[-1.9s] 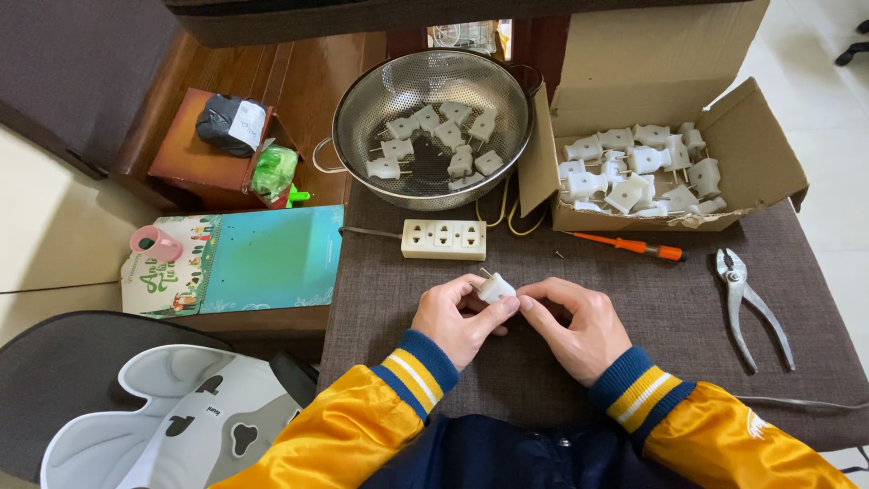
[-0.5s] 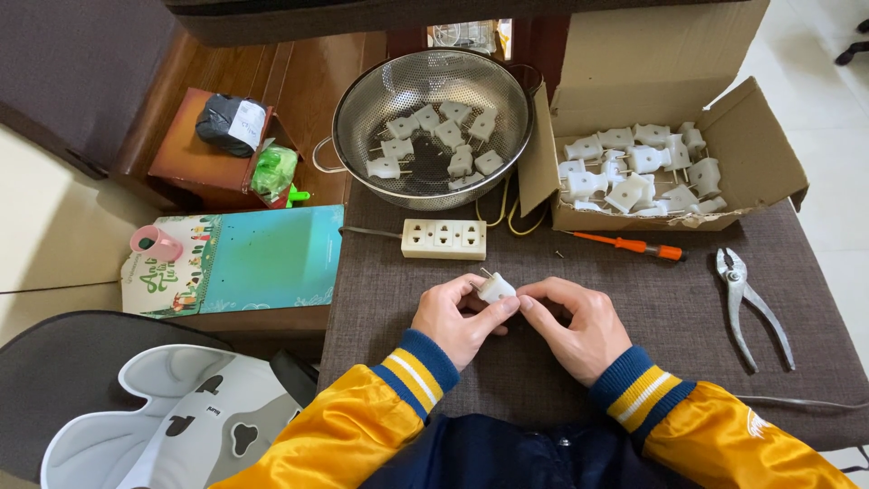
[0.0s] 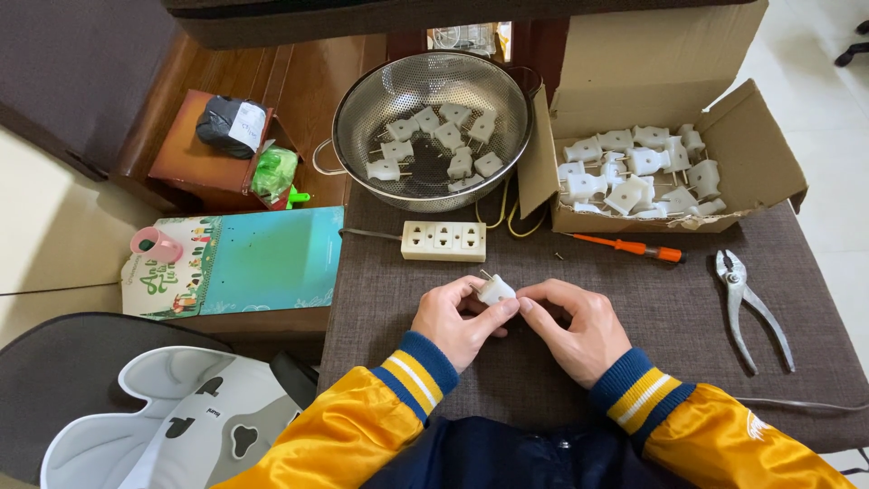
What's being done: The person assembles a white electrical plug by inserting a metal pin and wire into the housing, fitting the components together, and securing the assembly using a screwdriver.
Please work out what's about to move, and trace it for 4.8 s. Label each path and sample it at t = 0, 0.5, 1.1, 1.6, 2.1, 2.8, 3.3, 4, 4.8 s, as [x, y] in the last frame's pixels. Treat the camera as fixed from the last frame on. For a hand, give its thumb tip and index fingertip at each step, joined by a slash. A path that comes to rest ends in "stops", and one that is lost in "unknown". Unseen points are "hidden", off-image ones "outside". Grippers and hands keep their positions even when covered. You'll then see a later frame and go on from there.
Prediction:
white two-pin plug: [496, 289] [495, 289] [495, 290] [476, 277] [429, 287] [449, 290] [481, 283] [500, 281] [503, 278]
grey electrical cable: [767, 402] [766, 401] [765, 400] [529, 308] [631, 289] [687, 348] [692, 363] stops
left hand: [521, 304]/[507, 300] [520, 304]/[507, 301] [520, 304]/[506, 299] [494, 286]/[488, 283] [439, 291]/[443, 289] [466, 293]/[463, 293] [499, 292]/[498, 291] [508, 299]/[514, 289] [509, 298]/[514, 282]
right hand: [522, 300]/[510, 297] [522, 299]/[509, 296] [523, 299]/[510, 296] [532, 326]/[524, 309] [728, 273]/[727, 259] [497, 299]/[491, 286] [502, 292]/[507, 291] [516, 291]/[517, 290] [516, 291]/[521, 289]

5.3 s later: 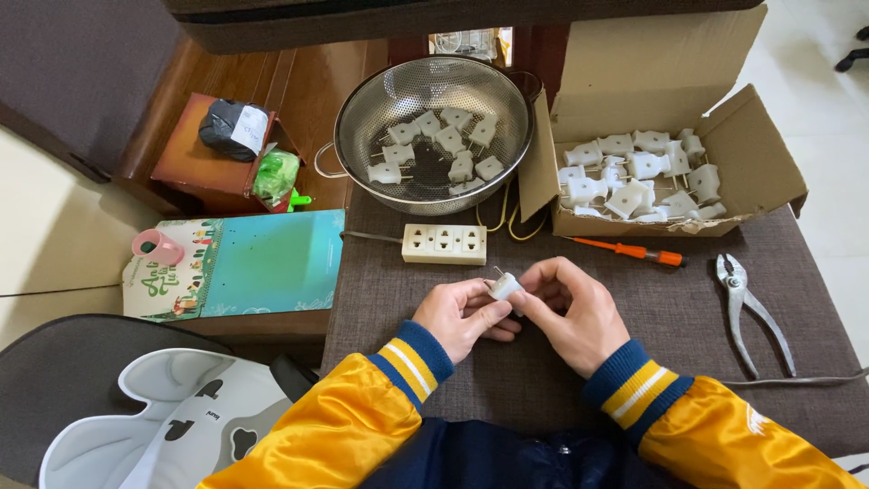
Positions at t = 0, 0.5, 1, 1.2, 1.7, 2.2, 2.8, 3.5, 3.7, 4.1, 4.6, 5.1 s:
white two-pin plug: [505, 288] [505, 290] [509, 287] [508, 288] [501, 283] [518, 265] [511, 267] [479, 269] [473, 266] [491, 274] [505, 283] [509, 284]
grey electrical cable: [747, 383] [756, 385] [755, 387] [752, 388] [764, 393] [766, 398] [759, 395] [521, 306] [713, 372] [593, 371] [598, 392] [577, 382]
small metal screw: [558, 261] [558, 261] [558, 261] [558, 261] [558, 261] [558, 261] [558, 261] [558, 261] [558, 261] [547, 267] [534, 274] [521, 281]
left hand: [510, 306]/[516, 297] [507, 305]/[515, 297] [510, 297]/[511, 292] [516, 299]/[511, 294] [503, 284]/[496, 277] [505, 282]/[501, 263] [530, 280]/[507, 272] [493, 267]/[482, 262] [482, 266]/[476, 261] [498, 275]/[491, 270] [511, 284]/[503, 279] [516, 287]/[512, 283]
right hand: [514, 298]/[524, 286] [509, 295]/[512, 286] [516, 289]/[517, 288] [515, 291]/[515, 288] [511, 309]/[512, 298] [521, 289]/[530, 290] [521, 302]/[530, 296] [523, 326]/[525, 308] [549, 317]/[547, 312] [571, 277]/[567, 253] [565, 282]/[562, 273] [535, 284]/[528, 272]

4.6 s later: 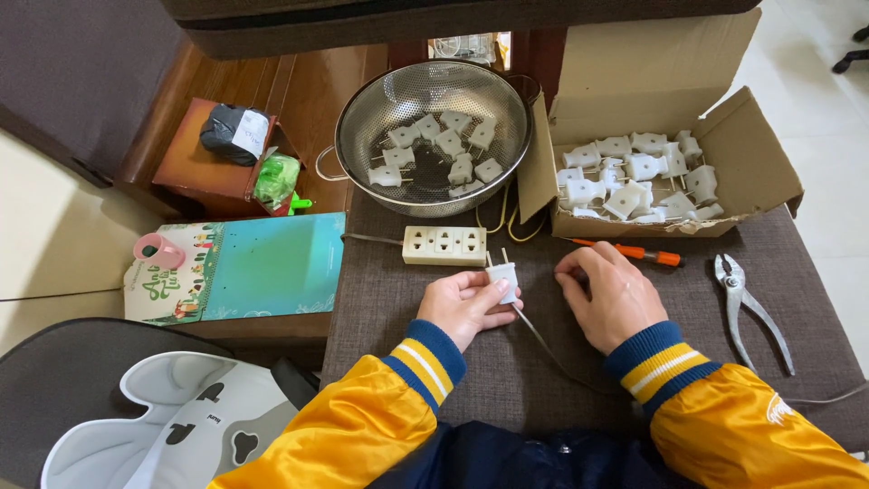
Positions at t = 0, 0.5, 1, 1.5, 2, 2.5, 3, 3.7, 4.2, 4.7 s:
grey electrical cable: [597, 390] [577, 380] [548, 353] [555, 353] [779, 415] [785, 418] [555, 352] [602, 381] stops
orange screwdriver: [629, 251] [629, 251] [629, 251] [629, 251] [629, 251] [629, 251] [629, 251] [623, 248] [601, 254] [571, 276]
small metal screw: [533, 273] [520, 279] [510, 288] hidden hidden hidden hidden hidden hidden hidden
left hand: [509, 283]/[502, 279] [515, 286]/[511, 282] [513, 295]/[513, 287] [521, 302]/[518, 293] [521, 297]/[515, 290] [521, 307]/[517, 293] [519, 305]/[517, 289] [507, 285]/[503, 282] stops
right hand: [564, 280]/[561, 272] [533, 282]/[526, 270] [520, 291]/[520, 285] [523, 291]/[521, 285] [526, 295]/[524, 291] [523, 294]/[529, 294] [520, 291]/[522, 271] [631, 271]/[646, 243] [621, 258]/[620, 252] [583, 277]/[582, 274]

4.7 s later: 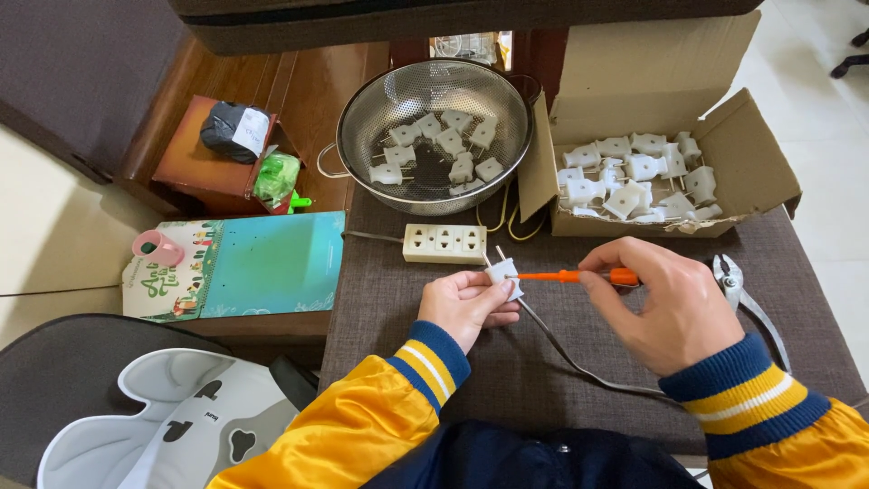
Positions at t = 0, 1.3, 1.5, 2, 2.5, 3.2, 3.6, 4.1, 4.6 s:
grey electrical cable: [604, 383] [606, 393] [604, 395] stops
right hand: [586, 277]/[586, 274] [572, 278]/[591, 265] [570, 273]/[598, 286] [575, 267]/[593, 275] [569, 288]/[587, 274] [565, 292]/[585, 289] [568, 267]/[598, 301] [573, 294]/[581, 290] [565, 283]/[586, 298]

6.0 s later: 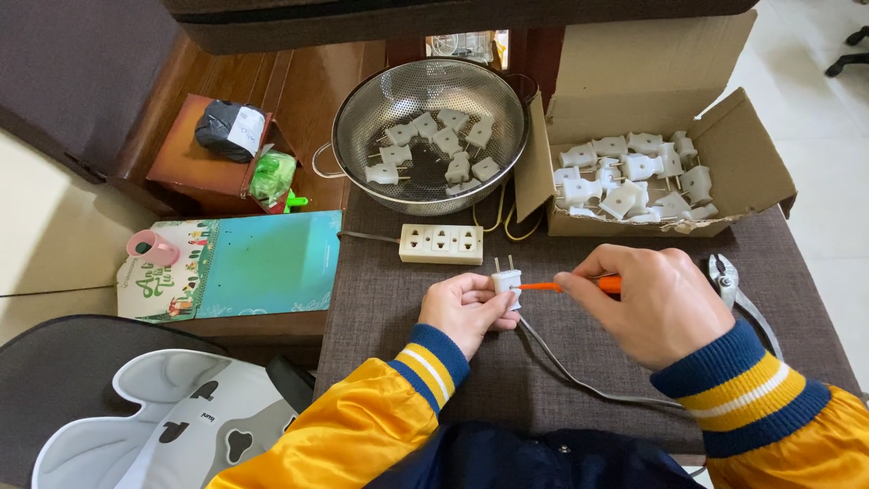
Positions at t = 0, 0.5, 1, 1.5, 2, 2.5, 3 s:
right hand: [561, 278]/[579, 295] [564, 293]/[581, 281] [564, 286]/[579, 288] [571, 271]/[587, 304] [573, 267]/[597, 310] stops

